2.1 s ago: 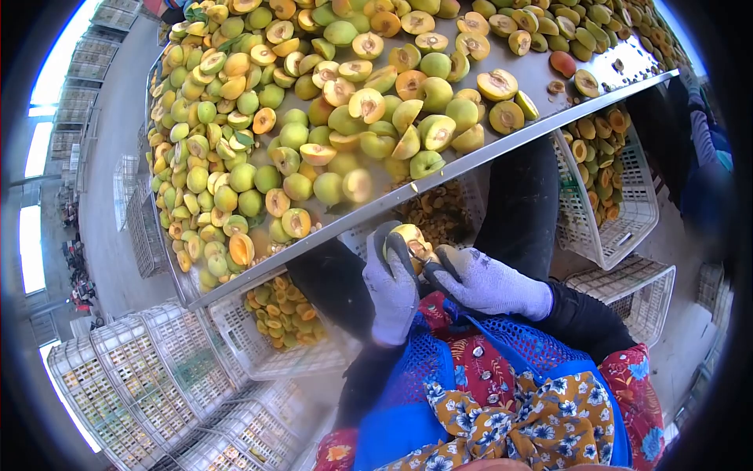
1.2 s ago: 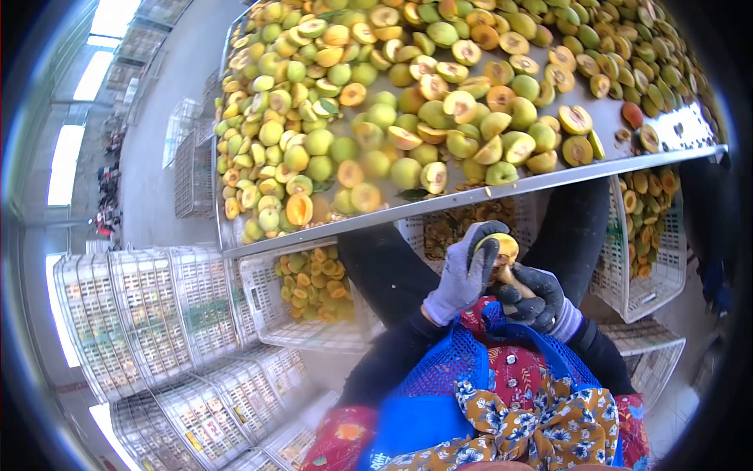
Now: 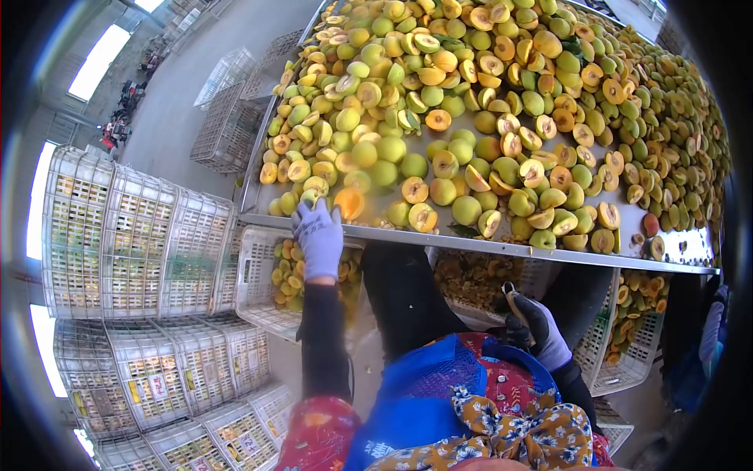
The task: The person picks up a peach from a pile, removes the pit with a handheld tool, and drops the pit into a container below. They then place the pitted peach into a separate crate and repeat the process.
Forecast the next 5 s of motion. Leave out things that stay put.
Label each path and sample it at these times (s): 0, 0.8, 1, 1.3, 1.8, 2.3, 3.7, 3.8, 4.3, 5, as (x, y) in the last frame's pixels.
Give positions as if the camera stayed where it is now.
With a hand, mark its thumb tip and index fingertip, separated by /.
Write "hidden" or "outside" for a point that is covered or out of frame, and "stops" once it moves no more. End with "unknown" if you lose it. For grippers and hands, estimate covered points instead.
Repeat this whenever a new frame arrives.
wooden-handled pitting tool: (515, 306) (501, 285) (506, 289) (501, 299) (515, 321) (511, 323) (515, 359) (516, 356) (519, 347) (522, 326)
orange peach half: (348, 204) (471, 255) (489, 272) (494, 274) (509, 283) (510, 289) (350, 217) (347, 203) stops
yellow-green peach half: (422, 217) (422, 217) (422, 217) (422, 217) (422, 217) (422, 217) (422, 217) (422, 217) (442, 218) (511, 314)
left hand: (337, 213)/(318, 200) (452, 232)/(478, 234) (487, 254)/(497, 250) (486, 260)/(497, 252) (487, 274)/(512, 258) (487, 289)/(508, 253) (338, 220)/(339, 205) (333, 199)/(329, 190) (445, 221)/(436, 202) (507, 296)/(518, 295)
right hand: (523, 295)/(506, 304) (498, 304)/(508, 292) (503, 307)/(515, 298) (499, 314)/(508, 308) (521, 303)/(511, 330) (509, 349)/(514, 332) (509, 380)/(522, 364) (510, 376)/(522, 361) (514, 363)/(526, 353) (519, 343)/(530, 338)

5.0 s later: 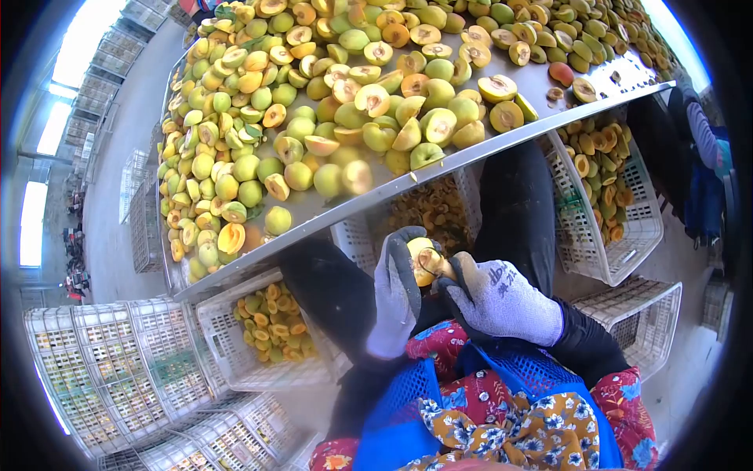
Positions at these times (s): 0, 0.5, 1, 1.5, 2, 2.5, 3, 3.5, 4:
wooden-handled pitting tool: (440, 266) (444, 269) (454, 251) (449, 252) (447, 260) (450, 238) (436, 260) (444, 266) (444, 269)
yellow-green peach half: (421, 259) (426, 250) (429, 236) (399, 231) hidden hidden hidden hidden hidden
yellow-green peach half: (356, 178) (356, 178) (356, 178) (356, 178) (356, 178) (353, 187) (415, 251) (427, 258) (427, 259)
left hand: (394, 241)/(418, 233) (410, 238)/(421, 229) (413, 216)/(425, 221) (374, 215)/(377, 211) (307, 222)/(285, 201) (357, 185)/(339, 167) (396, 229)/(416, 229) (408, 232)/(424, 238) (410, 238)/(421, 242)
right hand: (448, 289)/(462, 275) (449, 263)/(451, 293) (451, 239)/(456, 259) (442, 233)/(439, 254) (441, 238)/(427, 251) (453, 248)/(451, 253) (445, 282)/(449, 262) (447, 289)/(458, 274) (445, 287)/(449, 283)

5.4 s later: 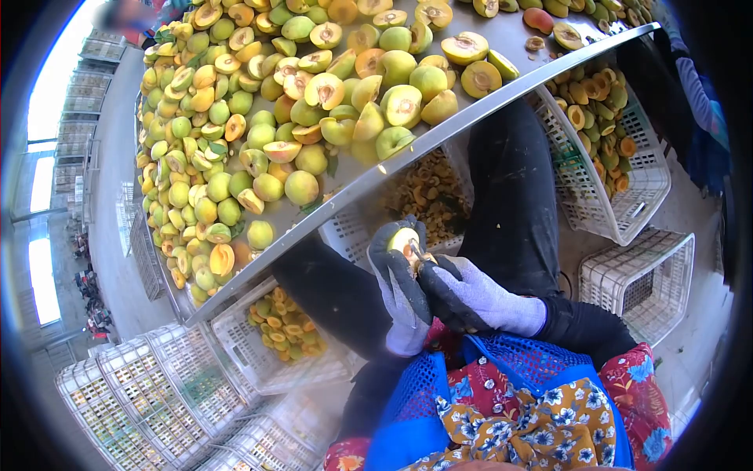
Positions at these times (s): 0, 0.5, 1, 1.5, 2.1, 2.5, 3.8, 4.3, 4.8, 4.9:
wooden-handled pitting tool: (425, 260) (425, 267) (451, 286) (454, 281) (457, 277) (461, 301) (400, 235) (388, 247) (408, 264) (408, 259)
yellow-green peach half: (405, 245) (409, 254) (417, 256) (425, 246) (427, 254) (433, 276) hidden hidden hidden hidden
yellow-green peach half: (301, 187) (301, 187) (301, 187) (301, 187) (301, 187) (301, 187) (322, 202) (375, 236) (381, 232) (385, 232)
left hand: (385, 255)/(394, 226) (381, 243)/(407, 238) (395, 239)/(422, 240) (411, 236)/(424, 236) (425, 242)/(434, 236) (418, 263)/(444, 264) (281, 197)/(318, 181) (327, 215)/(366, 210) (336, 224)/(372, 208) (333, 217)/(382, 205)
right hand: (424, 269)/(426, 286) (423, 275)/(427, 300) (435, 263)/(442, 289) (442, 256)/(443, 285) (445, 255)/(449, 284) (450, 278)/(433, 303) (406, 260)/(413, 256) (395, 272)/(411, 249) (396, 239)/(402, 278) (400, 233)/(406, 267)

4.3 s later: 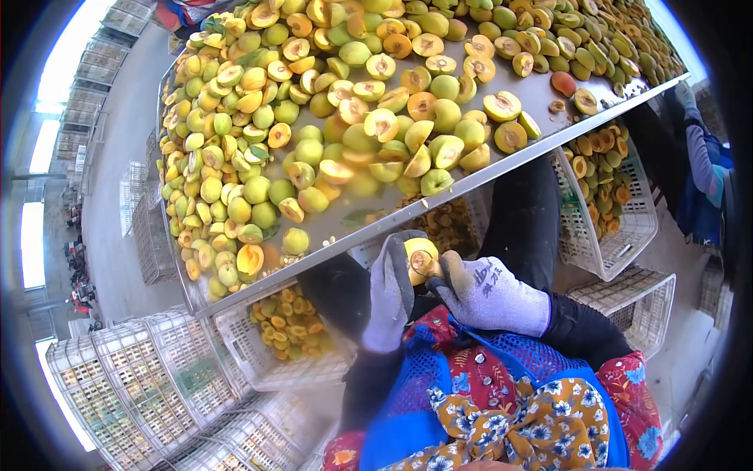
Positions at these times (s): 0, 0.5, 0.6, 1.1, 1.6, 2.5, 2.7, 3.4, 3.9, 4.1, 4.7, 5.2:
wooden-handled pitting tool: (434, 270) (453, 284) (453, 281) (465, 270) (471, 267) (437, 258) (434, 263) (460, 282) (464, 274) (457, 276) (433, 258) (434, 272)
yellow-green peach half: (420, 259) (427, 257) (429, 257) (282, 291) hidden hidden hidden hidden hidden hidden hidden hidden
yellow-green peach half: (386, 168) (386, 168) (386, 168) (386, 168) (393, 177) (421, 242) (421, 242) (437, 251) hidden hidden hidden hidden
yellow-green peach half: (365, 186) (365, 186) (365, 186) (365, 186) (365, 186) (365, 186) (365, 186) (365, 186) (365, 186) (362, 187) (418, 241) (426, 249)
left hand: (392, 240)/(418, 239) (401, 249)/(424, 238) (398, 243)/(431, 236) (304, 281)/(279, 277) (391, 198)/(377, 168) (401, 233)/(416, 228) (401, 240)/(411, 232) (413, 241)/(433, 233) (300, 270)/(277, 265) (365, 200)/(333, 186) (376, 225)/(412, 223) (393, 245)/(413, 238)
right hand: (438, 289)/(451, 273) (444, 264)/(449, 294) (447, 260)/(454, 286) (455, 250)/(438, 270) (462, 248)/(447, 254) (439, 281)/(453, 264) (432, 285)/(442, 278) (453, 262)/(456, 292) (458, 251)/(433, 263) (452, 257)/(435, 269) (439, 282)/(449, 262) (435, 293)/(440, 285)

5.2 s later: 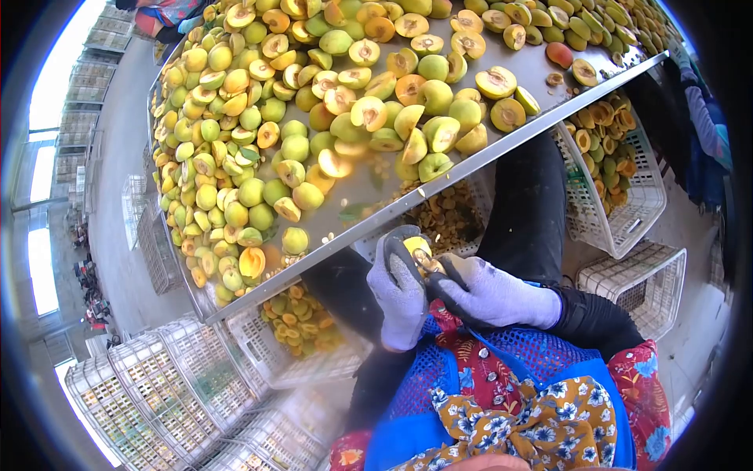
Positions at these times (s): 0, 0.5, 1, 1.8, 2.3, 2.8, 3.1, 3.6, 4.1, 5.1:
wooden-handled pitting tool: (434, 266) (436, 271) (465, 295) (451, 298) (448, 274) (423, 258) (420, 260) (451, 279) (462, 272) (423, 261)
yellow-green peach half: (416, 252) (422, 258) (435, 266) (409, 273) hidden hidden hidden hidden hidden hidden
yellow-green peach half: (308, 195) (308, 195) (308, 195) (308, 195) (302, 195) (379, 245) (398, 253) (419, 254) hidden hidden
yellow-orange peach half: (320, 179) (320, 179) (320, 179) (320, 179) (320, 179) (320, 179) (320, 179) (320, 179) (320, 179) (405, 254)
left hand: (388, 242)/(410, 231) (393, 248)/(414, 237) (405, 250)/(433, 243) (374, 262)/(399, 257) (307, 197)/(284, 200) (335, 229)/(368, 216) (374, 242)/(397, 231) (389, 252)/(416, 230) (295, 268)/(267, 265) (381, 243)/(405, 233)
right hand: (436, 289)/(442, 279) (438, 298)/(443, 287) (452, 273)/(455, 304) (443, 276)/(434, 302) (438, 256)/(421, 266) (429, 277)/(435, 264) (427, 285)/(430, 265) (440, 253)/(446, 286) (452, 249)/(440, 268) (426, 285)/(437, 261)

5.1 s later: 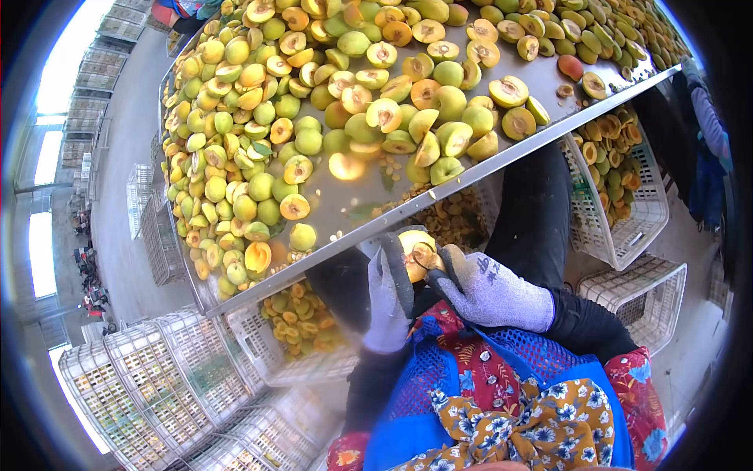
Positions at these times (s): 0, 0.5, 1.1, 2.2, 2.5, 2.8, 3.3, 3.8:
wooden-handled pitting tool: (433, 261) (465, 284) (470, 271) (439, 264) (445, 265) (447, 268) (476, 277) (488, 265)
yellow-orange peach half: (416, 253) (438, 252) hidden hidden hidden hidden hidden hidden
yellow-green peach half: (346, 165) (346, 165) (346, 165) (423, 248) (433, 249) (436, 254) (450, 249) (349, 288)
left hand: (394, 240)/(417, 232) (407, 239)/(442, 233) (296, 235)/(273, 240) (398, 241)/(412, 232) (409, 244)/(423, 237) (414, 250)/(424, 238) (419, 239)/(451, 230) (338, 282)/(330, 276)
right hand: (435, 285)/(446, 262) (454, 259)/(459, 292) (461, 251)/(449, 267) (439, 286)/(435, 281) (440, 283)/(443, 280) (446, 292)/(448, 291) (467, 256)/(474, 285) (479, 240)/(466, 261)

